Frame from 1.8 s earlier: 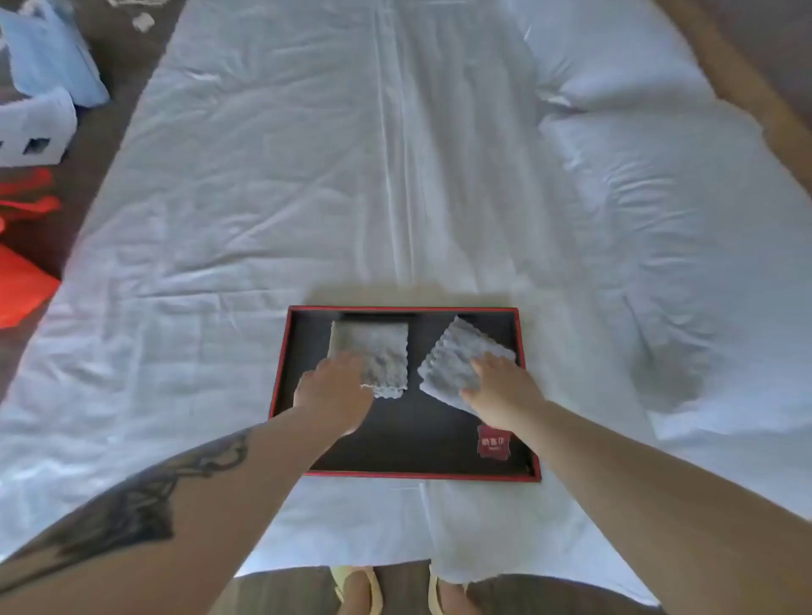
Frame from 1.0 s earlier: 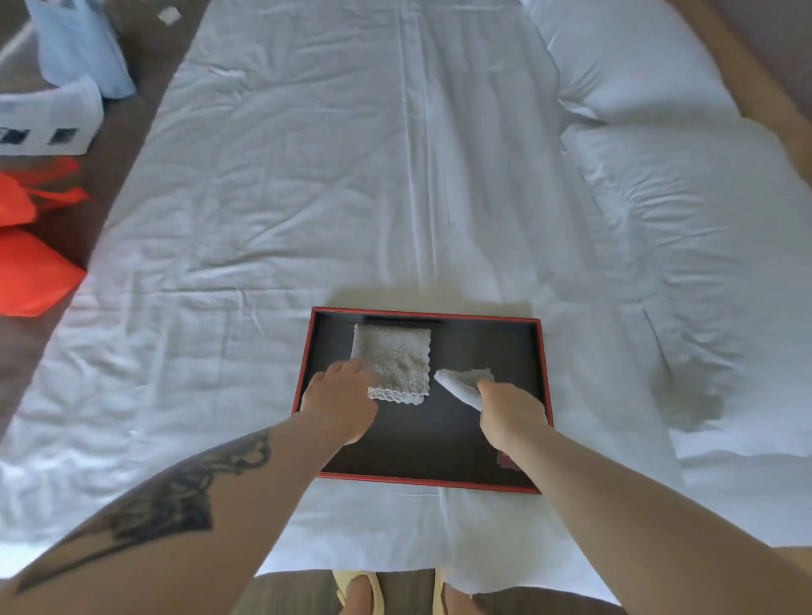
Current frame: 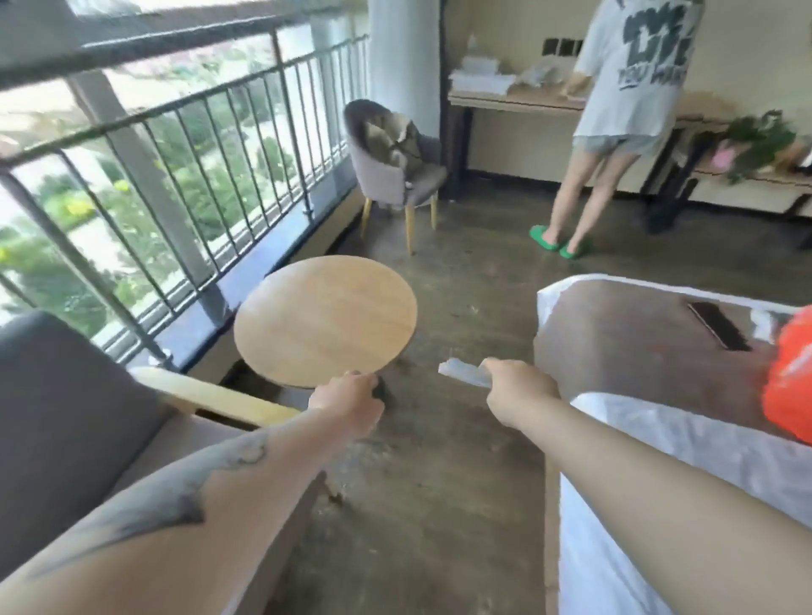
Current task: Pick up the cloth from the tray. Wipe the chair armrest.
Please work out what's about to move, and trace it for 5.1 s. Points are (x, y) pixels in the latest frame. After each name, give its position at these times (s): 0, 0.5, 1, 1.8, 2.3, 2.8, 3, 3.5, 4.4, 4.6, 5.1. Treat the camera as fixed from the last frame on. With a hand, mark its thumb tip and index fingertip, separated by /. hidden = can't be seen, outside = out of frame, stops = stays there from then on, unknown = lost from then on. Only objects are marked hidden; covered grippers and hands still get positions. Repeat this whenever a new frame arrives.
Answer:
light blue folded cloth: (466, 373) (231, 426) (72, 607) outside outside outside outside outside outside outside outside
left hand: (372, 399)/(376, 387) (98, 577)/(92, 567) outside outside outside outside outside outside outside outside outside
right hand: (508, 393)/(486, 374) (263, 417)/(248, 415) (123, 561)/(104, 577) outside outside outside outside outside outside outside outside

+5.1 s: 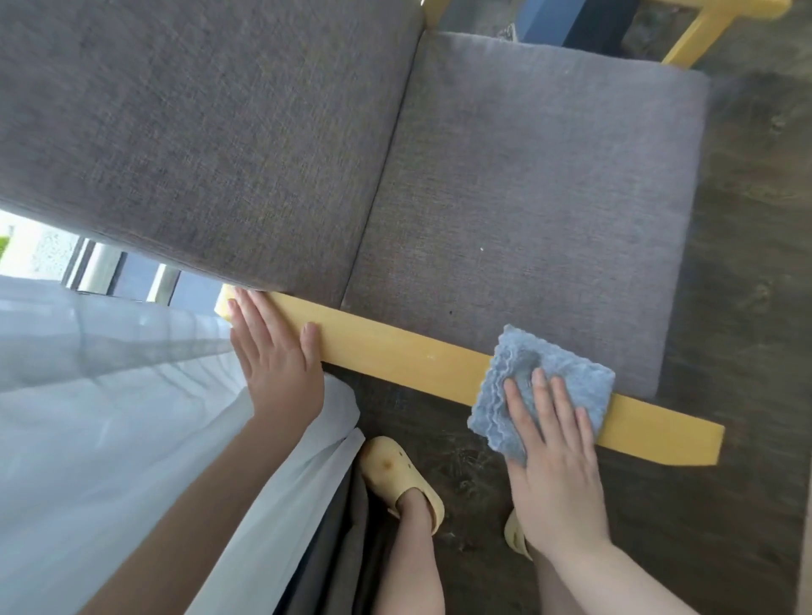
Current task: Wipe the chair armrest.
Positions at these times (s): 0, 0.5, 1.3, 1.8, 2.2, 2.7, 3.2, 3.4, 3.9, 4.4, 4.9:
light blue folded cloth: (542, 393) (490, 358) (490, 369) (590, 415) (629, 444) (676, 430) (609, 409) (544, 414) (539, 403) (492, 372) (404, 343)
left hand: (304, 321)/(253, 292) (320, 342)/(282, 300) (358, 347)/(337, 302) (536, 417)/(527, 364) (546, 429)/(544, 376) (539, 426)/(542, 374) (487, 427)/(491, 374) (457, 418)/(453, 362) (390, 415)/(387, 358) (374, 409)/(370, 353) (350, 396)/(331, 345)
right hand: (508, 454)/(519, 376) (448, 395)/(466, 331) (449, 406)/(467, 342) (560, 461)/(568, 402) (602, 496)/(609, 430) (660, 484)/(648, 418) (562, 447)/(583, 389) (535, 479)/(518, 409) (527, 477)/(512, 398) (462, 421)/(469, 356) (390, 394)/(377, 335)

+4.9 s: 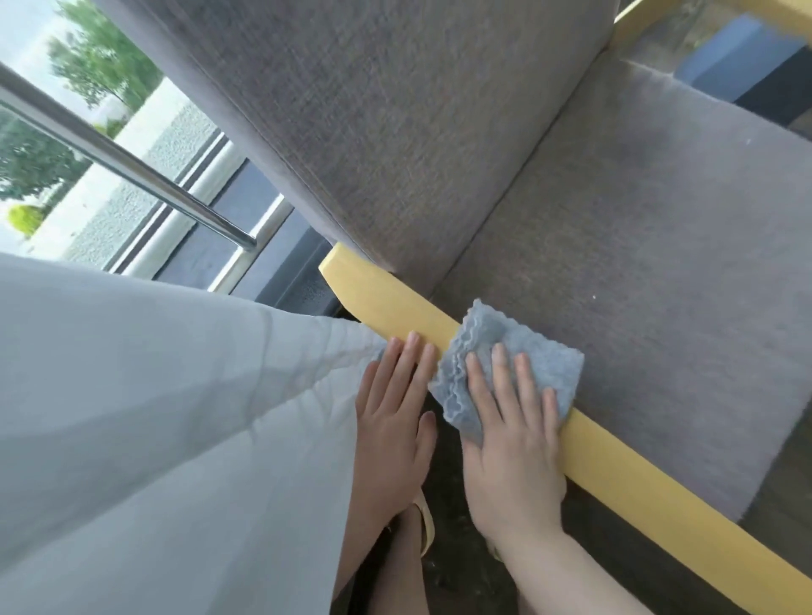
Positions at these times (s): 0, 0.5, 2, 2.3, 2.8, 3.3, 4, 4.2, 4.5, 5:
light blue folded cloth: (506, 372) (474, 344) (403, 323) (399, 316) (399, 308) (521, 385) (659, 470) (605, 441) (622, 444) (628, 487)
left hand: (428, 405)/(427, 345) (387, 397)/(382, 326) (339, 302)/(344, 252) (306, 300)/(325, 247) (318, 310)/(333, 250) (406, 352)/(413, 291) (499, 350)/(496, 312) (502, 351)/(495, 310) (515, 379)/(509, 325) (526, 397)/(515, 338)
right hand: (473, 420)/(478, 352) (458, 403)/(446, 336) (363, 371)/(370, 307) (367, 357)/(373, 295) (366, 344)/(373, 287) (462, 414)/(499, 359) (594, 488)/(634, 441) (541, 473)/(583, 419) (551, 457)/(600, 412) (582, 532)/(606, 468)

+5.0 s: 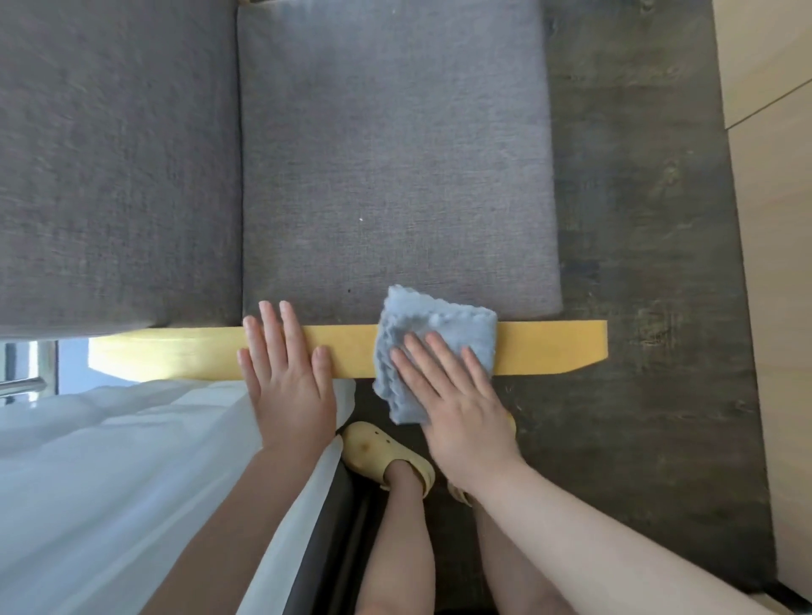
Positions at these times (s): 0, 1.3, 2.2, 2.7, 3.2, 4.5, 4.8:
light blue folded cloth: (435, 351) (574, 344) (508, 335) (503, 332) (497, 353) (438, 358) (330, 353)
left hand: (313, 346)/(281, 306) (396, 374)/(386, 325) (338, 372)/(333, 323) (339, 372)/(332, 323) (414, 357)/(392, 308) (252, 371)/(232, 328) (203, 380)/(185, 337)
right hand: (427, 406)/(408, 351) (546, 390)/(541, 336) (469, 364)/(484, 312) (462, 367)/(477, 311) (486, 405)/(470, 349) (428, 417)/(404, 359) (331, 409)/(295, 358)

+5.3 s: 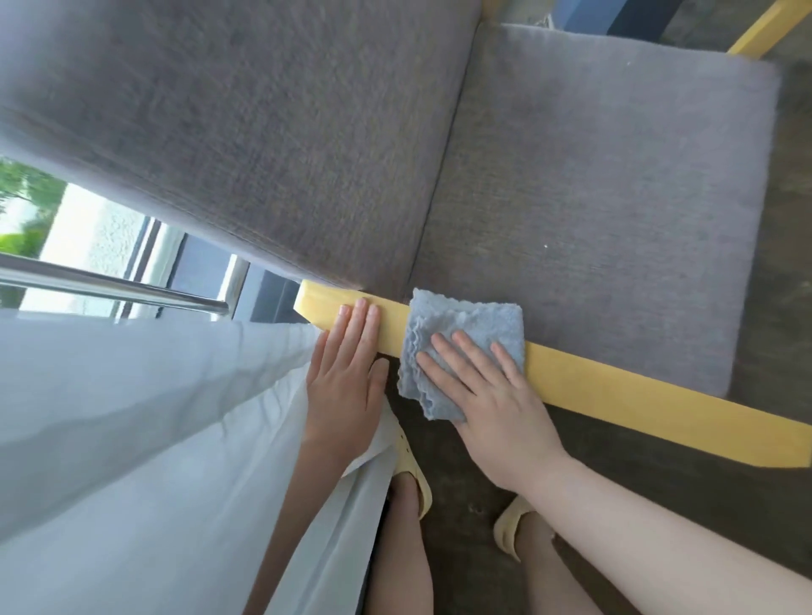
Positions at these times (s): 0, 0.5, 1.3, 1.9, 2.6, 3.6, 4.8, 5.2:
light blue folded cloth: (462, 350) (379, 322) (502, 335) (560, 388) (731, 414) (665, 396) (410, 328) (467, 344)
left hand: (376, 355)/(369, 308) (313, 328)/(307, 287) (374, 345)/(357, 299) (492, 380)/(477, 330) (626, 415)/(619, 365) (528, 387)/(515, 336) (342, 331)/(331, 292) (358, 344)/(352, 298)
right hand: (454, 406)/(431, 350) (368, 367)/(349, 316) (473, 371)/(483, 316) (527, 443)/(539, 382) (676, 432)/(703, 386) (631, 432)/(639, 380) (390, 381)/(379, 324) (451, 392)/(442, 339)

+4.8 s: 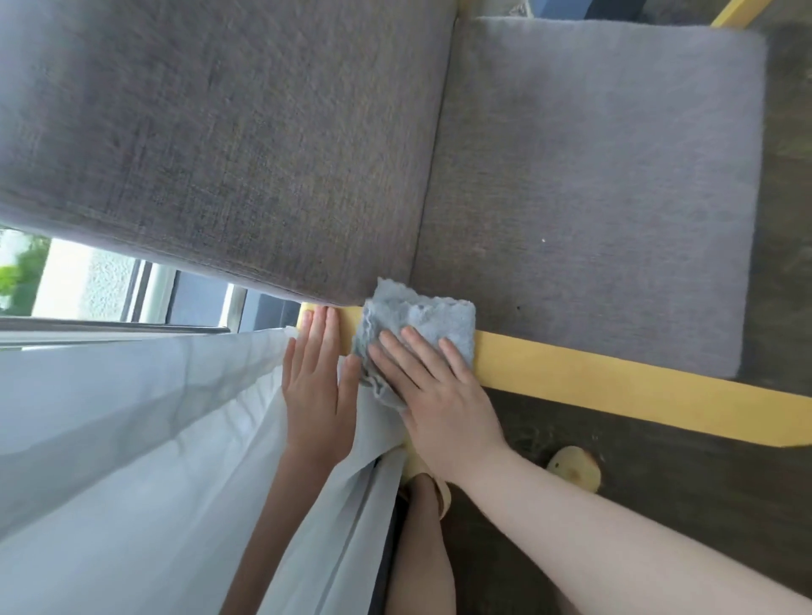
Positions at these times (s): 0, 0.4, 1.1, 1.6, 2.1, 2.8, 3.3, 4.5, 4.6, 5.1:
light blue folded cloth: (415, 339) (473, 349) (678, 402) (801, 401) (772, 389) (673, 379) (509, 330) (414, 313) (456, 332) (731, 401)
left hand: (347, 350)/(332, 309) (364, 361)/(354, 314) (606, 404)/(592, 353) (700, 409)/(681, 357) (712, 405)/(688, 353) (515, 364)/(497, 318) (445, 354)/(429, 308) (366, 359)/(358, 325) (390, 372)/(381, 330) (582, 390)/(560, 338)
right hand: (400, 393)/(383, 338) (461, 399)/(447, 346) (651, 453)/(650, 397) (767, 436)/(770, 382) (718, 414)/(739, 364) (636, 415)/(641, 367) (481, 365)/(486, 314) (385, 357)/(383, 307) (449, 393)/(427, 340) (691, 452)/(687, 384)

